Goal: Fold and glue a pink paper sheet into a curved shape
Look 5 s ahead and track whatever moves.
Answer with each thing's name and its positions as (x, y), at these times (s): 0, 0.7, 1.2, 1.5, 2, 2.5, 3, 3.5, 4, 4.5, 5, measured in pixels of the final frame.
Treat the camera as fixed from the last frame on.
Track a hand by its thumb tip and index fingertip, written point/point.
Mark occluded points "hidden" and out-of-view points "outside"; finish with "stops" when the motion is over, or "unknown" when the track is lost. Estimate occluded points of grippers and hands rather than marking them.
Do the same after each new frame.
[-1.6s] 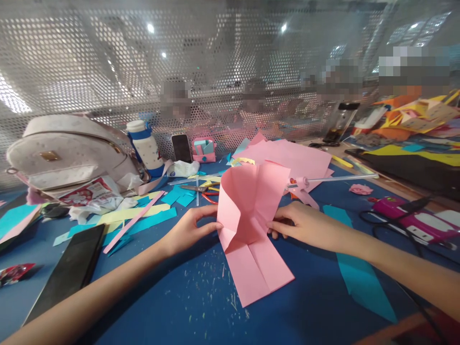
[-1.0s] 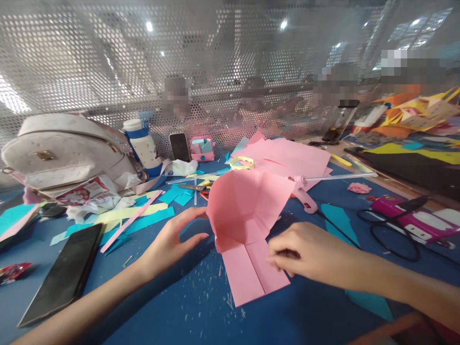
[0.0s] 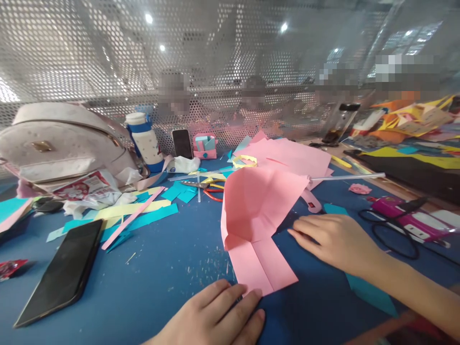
curved folded pink paper: (257, 224) (259, 223) (262, 214) (261, 210) (250, 198) (232, 204) (234, 201) (229, 205) (232, 199) (215, 180) (212, 176)
left hand: (252, 329)/(264, 311) (262, 334)/(263, 300) (257, 298)/(266, 279) (248, 280)/(260, 265) (198, 234)/(217, 229) (193, 237)/(209, 233) (219, 244)/(231, 242) (204, 225)/(199, 216) (202, 208)/(199, 207) (193, 206)/(189, 193) (189, 206)/(185, 193)
right hand: (293, 228)/(300, 234) (296, 246)/(297, 253) (293, 232)/(293, 241) (279, 234)/(290, 244) (263, 231)/(267, 239) (255, 237)/(246, 241) (259, 228)/(250, 233) (263, 229)/(266, 218) (252, 222)/(254, 221) (237, 230)/(230, 235) (244, 248)/(227, 248)

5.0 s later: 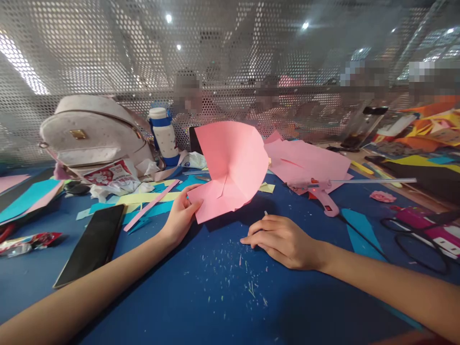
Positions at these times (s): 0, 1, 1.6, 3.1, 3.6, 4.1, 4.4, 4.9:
right hand: (261, 241)/(243, 240) (267, 259)/(248, 259) (261, 246)/(244, 242) (249, 239)/(242, 243) (246, 245)/(241, 248) (244, 249)/(241, 249) (246, 249)/(240, 250) (249, 247)/(242, 250)

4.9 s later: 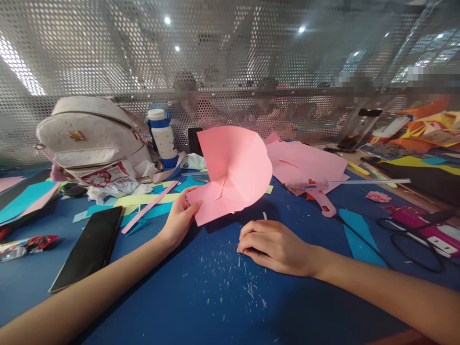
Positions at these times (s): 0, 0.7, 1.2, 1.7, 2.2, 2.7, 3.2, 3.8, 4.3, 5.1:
right hand: (248, 249)/(241, 252) (248, 252)/(241, 255) (248, 252)/(241, 254) (249, 251)/(241, 252) (250, 251)/(241, 252) (249, 251)/(239, 251) (257, 257)/(245, 263) (256, 256)/(242, 262) (257, 263)/(243, 263) (243, 253)/(240, 255)

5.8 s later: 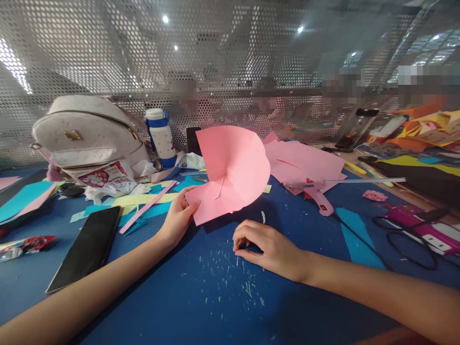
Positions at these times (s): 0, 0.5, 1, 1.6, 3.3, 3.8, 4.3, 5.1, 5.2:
curved folded pink paper: (229, 172) (226, 171) (229, 174) (232, 227) (201, 259) (202, 176) (196, 174) (220, 209) (225, 212)
left hand: (206, 199)/(201, 188) (205, 199)/(200, 188) (205, 198)/(200, 186) (197, 183)/(195, 185) (208, 222)/(211, 210) (175, 162)/(197, 169) (213, 214)/(214, 192) (206, 216)/(208, 201) (211, 215)/(211, 187)

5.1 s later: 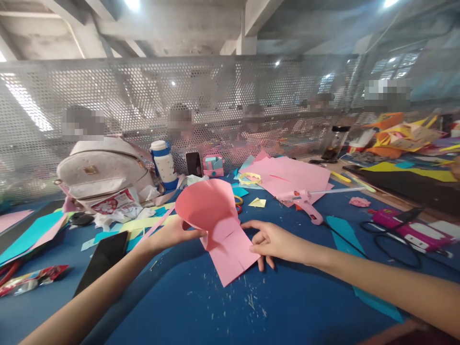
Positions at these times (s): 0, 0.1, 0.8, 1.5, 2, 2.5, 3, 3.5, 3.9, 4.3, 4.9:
curved folded pink paper: (218, 225) (223, 228) (226, 226) (226, 218) (224, 218) (222, 217) stops
pink hot glue gun: (302, 201) (302, 201) (302, 201) (316, 200) (307, 219) (297, 214) (290, 217) (286, 231) (248, 248) (234, 245) (229, 244)
left hand: (207, 232)/(207, 219) (210, 231)/(210, 207) (231, 293)/(240, 278) (228, 265)/(228, 268) (226, 263)/(226, 269) (219, 261)/(219, 270) (213, 261)/(215, 269) (215, 259)/(217, 268) (212, 263)/(216, 270) (199, 265)/(221, 265) (195, 265)/(218, 266)
right hand: (248, 249)/(237, 228) (253, 253)/(239, 230) (309, 223)/(322, 231) (313, 211)/(312, 214) (308, 232)/(300, 226) (297, 225)/(291, 221) (293, 230)/(285, 225) (291, 246)/(282, 241) (261, 266)/(255, 266) (249, 265)/(239, 259) (246, 262)/(238, 262)

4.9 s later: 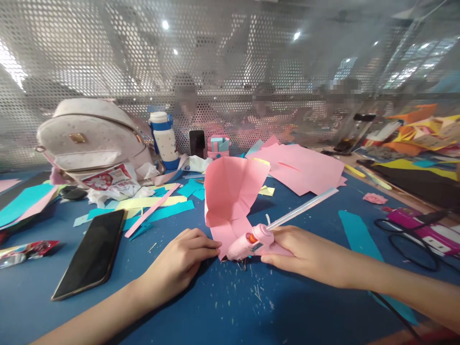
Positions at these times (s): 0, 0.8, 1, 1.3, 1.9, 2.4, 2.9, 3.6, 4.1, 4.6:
pink hot glue gun: (254, 242) (262, 241) (265, 240) (268, 239) (273, 238) (279, 231) (291, 234) (286, 247) (285, 250) (283, 243)
left hand: (199, 253)/(225, 255) (200, 251)/(225, 255) (200, 252)/(224, 255) (199, 252)/(224, 255) (199, 253)/(226, 253) (200, 253)/(226, 253) (210, 257)/(232, 252) (217, 251)/(239, 247) (214, 252)/(237, 248) (214, 251)/(236, 249)
right hand: (262, 257)/(249, 254) (271, 254)/(249, 248) (274, 253)/(250, 246) (277, 251)/(251, 242) (280, 251)/(262, 248) (279, 237)/(280, 251) (294, 246)/(293, 255) (293, 262)/(280, 258) (292, 261)/(294, 264) (288, 254)/(269, 249)

